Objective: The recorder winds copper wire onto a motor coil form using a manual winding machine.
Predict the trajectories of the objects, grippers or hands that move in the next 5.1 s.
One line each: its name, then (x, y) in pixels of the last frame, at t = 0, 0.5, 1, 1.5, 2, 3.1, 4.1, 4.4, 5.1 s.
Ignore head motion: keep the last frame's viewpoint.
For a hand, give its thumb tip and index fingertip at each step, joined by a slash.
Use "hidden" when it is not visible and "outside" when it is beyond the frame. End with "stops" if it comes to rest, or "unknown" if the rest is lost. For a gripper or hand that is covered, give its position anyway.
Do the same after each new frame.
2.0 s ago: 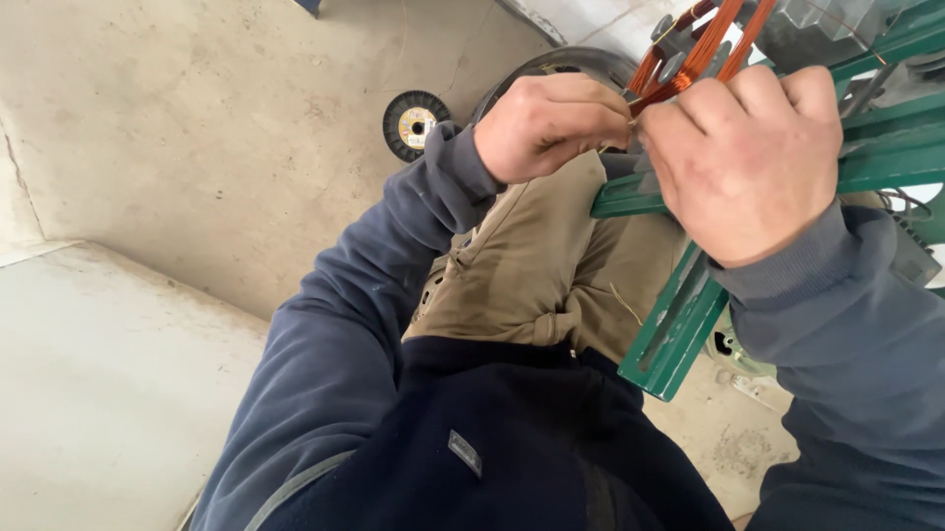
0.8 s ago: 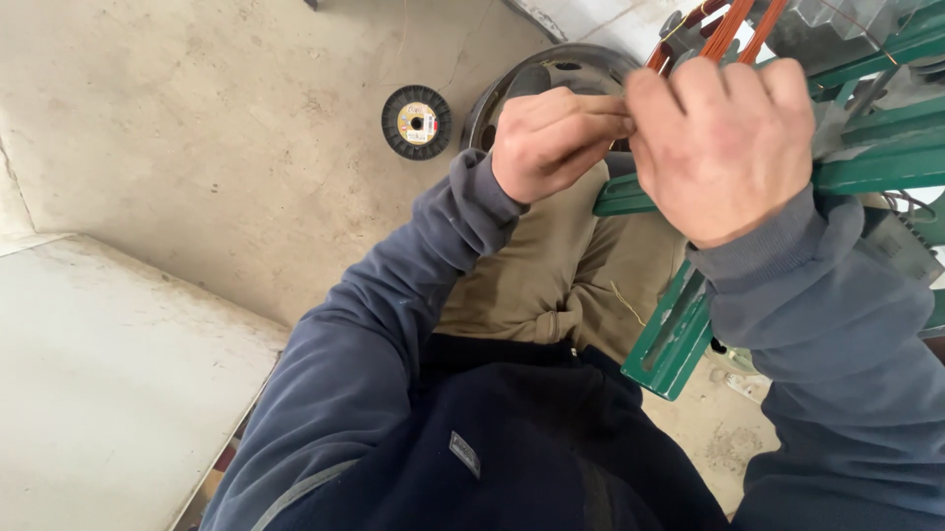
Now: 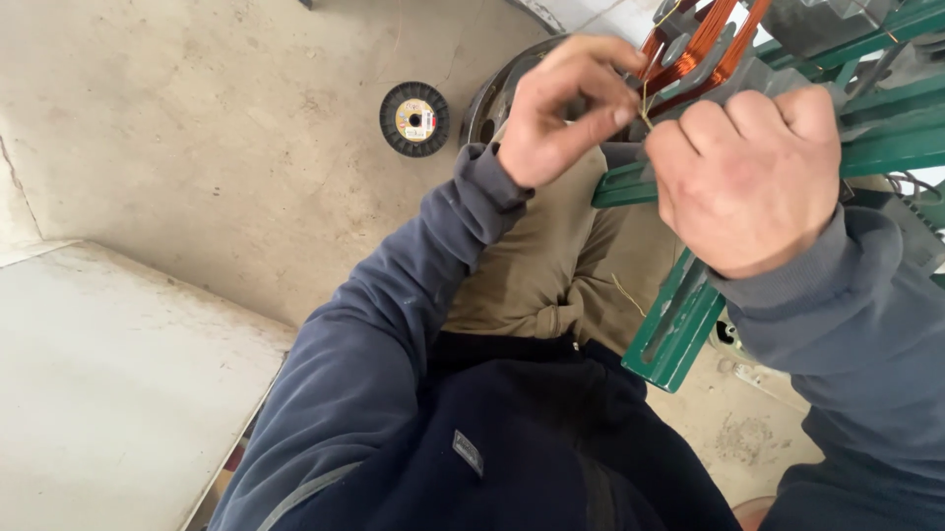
yellow tie wire: (645, 106) (655, 107) (646, 100) (638, 92) (634, 91) (646, 85) hidden hidden hidden
yellow tie wire: (629, 295) (629, 295) (629, 295) (629, 295) (629, 295) (629, 295) (700, 322) (694, 306) (650, 113)
left hand: (623, 112)/(619, 104) (627, 103)/(630, 91) (628, 120)/(644, 91) (620, 109)/(629, 91) (606, 112)/(618, 97) (610, 68)/(610, 38) (710, 332)/(722, 305) (688, 310)/(684, 297) (637, 118)/(631, 117)
right hand: (667, 150)/(687, 173) (680, 150)/(700, 179) (649, 135)/(661, 132) (677, 123)/(686, 126) (668, 111)/(686, 121) (650, 159)/(671, 151) (694, 326)/(706, 327) (703, 313)/(716, 314) (617, 310)/(630, 309)

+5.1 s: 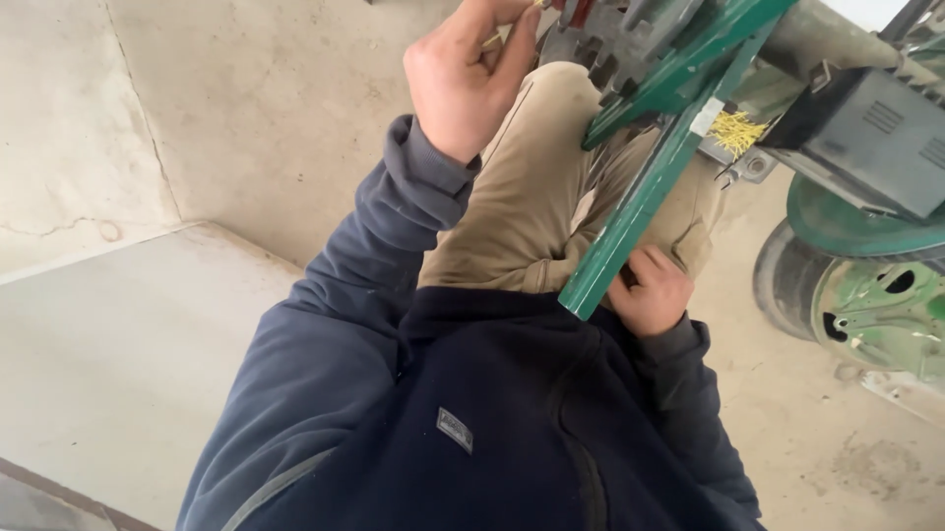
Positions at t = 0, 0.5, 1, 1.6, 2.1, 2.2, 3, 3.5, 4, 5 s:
yellow tie wire: (537, 6) (528, 13) (542, 8) (557, 2) (598, 22) (590, 30) (518, 6) (502, 11) (509, 25) (518, 23)
left hand: (533, 17)/(524, 15) (561, 15)/(528, 14) (548, 29)/(559, 26) (549, 8)/(566, 17) outside/(568, 18) (558, 3)/(566, 28) (531, 18)/outside (497, 48)/(485, 35) (535, 53)/(542, 54) (529, 63)/(537, 42)
right hand: (609, 264)/(623, 263) (607, 257)/(617, 252) (606, 254)/(614, 248) (605, 250)/(615, 245) (606, 249)/(616, 242) (606, 251)/(615, 245) (565, 34)/(569, 35) (573, 47)/(556, 44) (568, 62)/(546, 49) (599, 32)/(599, 49)

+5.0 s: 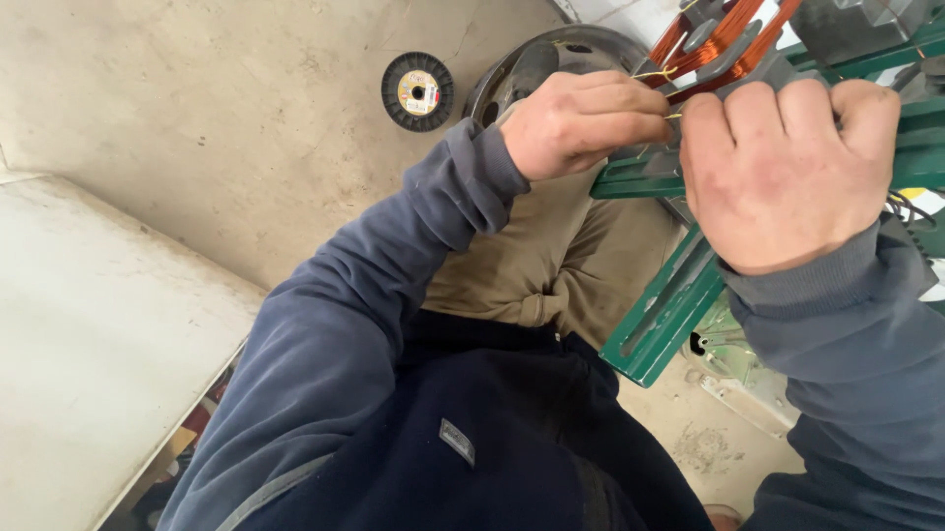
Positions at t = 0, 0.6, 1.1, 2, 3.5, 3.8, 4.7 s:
yellow tie wire: (673, 117) (647, 127) (673, 105) (692, 130) (657, 131) (670, 114) (666, 103)
left hand: (633, 137)/(662, 128) (635, 123)/(653, 100) (636, 132)/(652, 116) (675, 136)/(701, 108) (641, 134)/(658, 118) (644, 140)/(660, 128) (612, 112)/(626, 85)
right hand: (735, 142)/(738, 159) (695, 137)/(716, 147) (726, 143)/(730, 163) (717, 165)/(731, 192) (681, 110)/(682, 92) (710, 126)/(718, 149) (670, 213)/(693, 217)

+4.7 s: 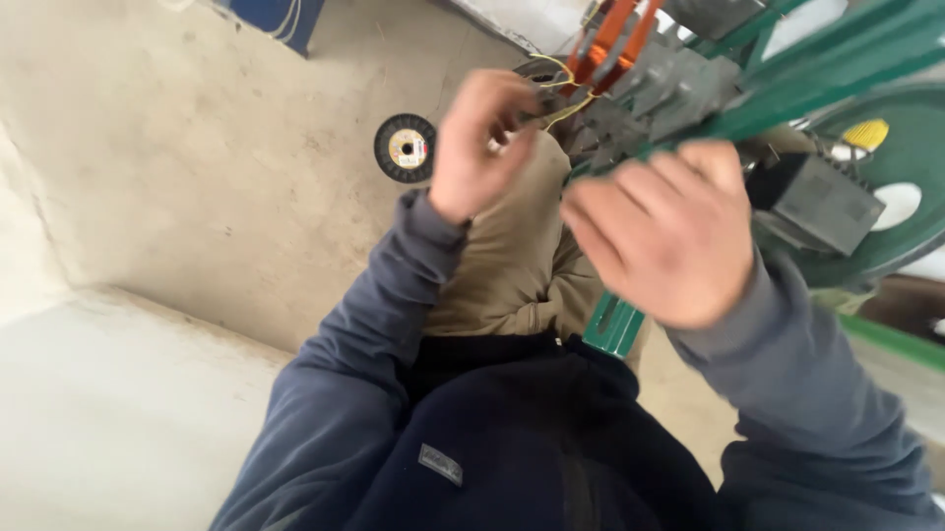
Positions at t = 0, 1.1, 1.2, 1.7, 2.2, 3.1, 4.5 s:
green winding frame with copper coil form: (723, 103) (657, 119) (661, 126) (669, 138) (689, 123) (703, 122) (703, 122)
yellow tie wire: (561, 77) (561, 77) (561, 77) (561, 77) (561, 77) (561, 77) (555, 104)
yellow tie wire: (570, 109) hidden hidden (541, 98) (549, 101) (562, 125) (571, 118)
red and blue cutting pliers: hidden hidden hidden (868, 290) (639, 287) (624, 296) (561, 171)
left hand: (529, 127)/(531, 103) (528, 99)/(529, 86) (539, 97)/(544, 71) (540, 126)/(537, 89) (559, 115)/(568, 89) (542, 130)/(553, 150) (542, 115)/(537, 159)
right hand: (575, 197)/(592, 195) (773, 153)/(810, 149) (769, 153)/(800, 151) (883, 287)/(885, 261) (605, 314)/(601, 280) (596, 310)/(578, 272) (528, 211)/(515, 173)

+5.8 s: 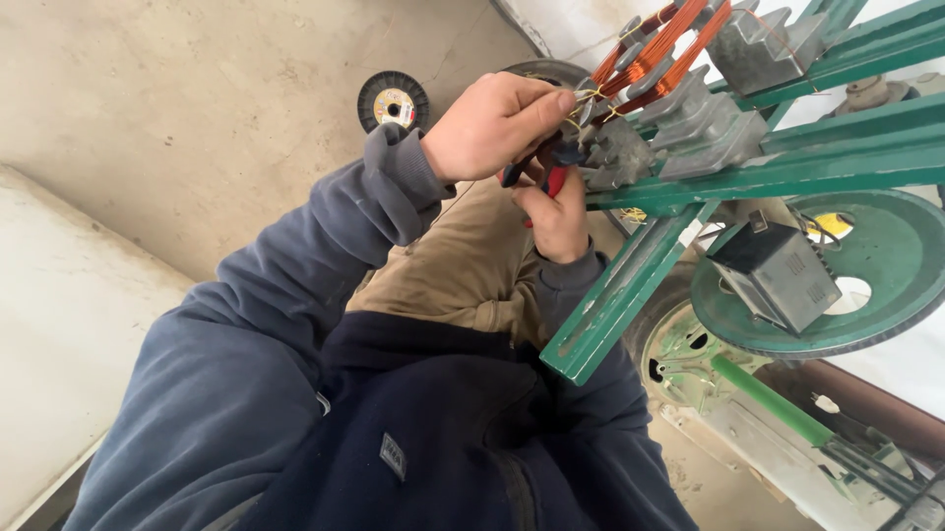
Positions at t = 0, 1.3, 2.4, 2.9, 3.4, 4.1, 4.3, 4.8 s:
green winding frame with copper coil form: (738, 148) (738, 148) (704, 189) (643, 152) (698, 172) (720, 180) (724, 175) (726, 170)
red and blue cutting pliers: (558, 150) (545, 295) (590, 335) (586, 332) (584, 343) (594, 328) stops
left hand: (568, 98)/(551, 138) (530, 188)/(513, 198) (642, 290)/(635, 271) (541, 139)/(540, 160) (607, 271)/(626, 265) (606, 120)/(656, 83) (617, 128)/(660, 122) (582, 112)/(603, 22)
right hand: (520, 189)/(516, 154) (548, 347)/(527, 308) (584, 363)/(571, 320) (581, 355)/(564, 316) (588, 340)/(569, 321) (598, 340)/(572, 311) stops

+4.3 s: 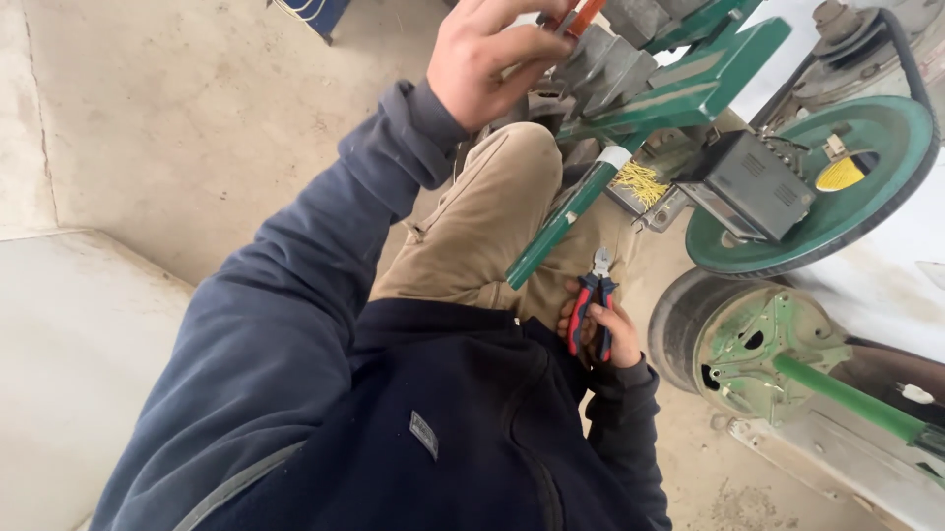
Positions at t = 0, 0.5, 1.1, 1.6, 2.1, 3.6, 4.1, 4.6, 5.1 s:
red and blue cutting pliers: (595, 298) (593, 292) (594, 292) (536, 196) (526, 139) (523, 112) (523, 108) (502, 182) (565, 326)
bunch of yellow tie wire ends: hidden hidden (533, 46) (533, 60) (526, 42) (512, 40) (510, 42) (481, 89) hidden
left hand: (537, 64)/(564, 43) (520, 68)/outside (526, 57)/(517, 44) (525, 49)/(536, 82) (516, 51)/(508, 96) (493, 35)/(486, 84) (492, 36)/(482, 85) (474, 100)/(465, 126) (640, 202)/(639, 171)
right hand: (598, 306)/(572, 283) (598, 300)/(571, 282) (599, 302)/(571, 283) (520, 242)/(518, 199) (509, 172)/(506, 144) (506, 151)/(508, 108) (503, 143)/(504, 113) (507, 224)/(487, 186) (559, 344)/(579, 310)

